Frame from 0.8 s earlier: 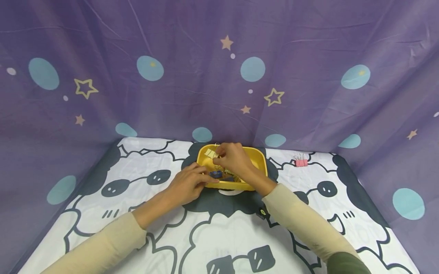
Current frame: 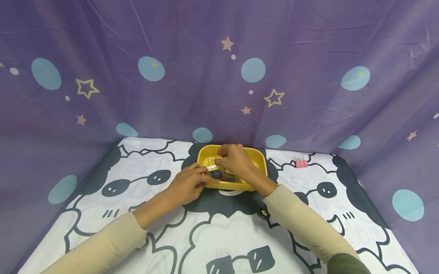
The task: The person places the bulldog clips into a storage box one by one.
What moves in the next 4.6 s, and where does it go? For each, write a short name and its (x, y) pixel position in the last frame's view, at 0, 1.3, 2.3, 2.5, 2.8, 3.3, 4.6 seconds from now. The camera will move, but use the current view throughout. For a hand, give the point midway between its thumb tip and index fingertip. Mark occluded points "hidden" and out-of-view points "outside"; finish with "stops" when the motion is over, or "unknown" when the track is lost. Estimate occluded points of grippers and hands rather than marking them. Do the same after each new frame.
right hand: (212, 157) (245, 153) (273, 155) (278, 157) (286, 158) (296, 162) (299, 165)

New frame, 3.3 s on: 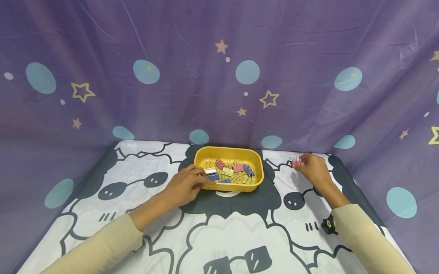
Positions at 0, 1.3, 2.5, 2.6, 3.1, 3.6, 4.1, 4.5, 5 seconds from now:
pink bulldog clip: (297, 164) (295, 163) (290, 154) (288, 153) (280, 148) (264, 149) (251, 154) (245, 157) (242, 172)
right hand: (292, 162) (295, 165) (288, 158) (286, 157) (278, 153) (263, 154) (250, 158) (244, 162) (245, 164)

